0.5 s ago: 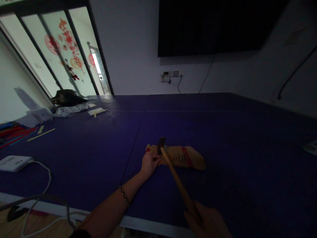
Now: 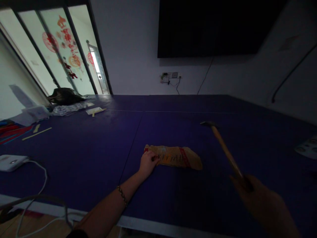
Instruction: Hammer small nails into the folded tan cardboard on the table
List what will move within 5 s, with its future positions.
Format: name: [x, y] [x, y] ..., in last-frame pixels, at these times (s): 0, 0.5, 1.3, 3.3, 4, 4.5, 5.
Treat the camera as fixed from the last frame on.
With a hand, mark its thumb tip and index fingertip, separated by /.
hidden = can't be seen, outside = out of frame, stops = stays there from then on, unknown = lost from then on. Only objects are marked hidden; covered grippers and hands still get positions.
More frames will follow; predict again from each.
wooden-handled hammer: [228, 154] [241, 160] [235, 154] [239, 162] stops
left hand: [159, 160]/[158, 159] [159, 159]/[158, 158] [158, 159]/[157, 158] [148, 198]/[147, 186] [148, 199]/[148, 189] [165, 180]/[168, 177] [160, 171]/[165, 168]
right hand: [229, 180]/[237, 184] [250, 178]/[256, 187] [238, 167]/[246, 174] unknown

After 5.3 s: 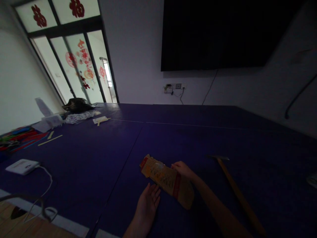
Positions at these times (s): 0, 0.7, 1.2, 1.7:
folded tan cardboard with red stripes: [166, 180] [177, 194] [213, 205] [220, 197]
left hand: [150, 185]/[156, 184] [154, 170]/[162, 178] [187, 178]/[195, 186] [196, 173]/[203, 180]
right hand: [171, 166]/[171, 171] [192, 198]/[192, 192] [240, 218]/[235, 212] [244, 202]/[240, 200]

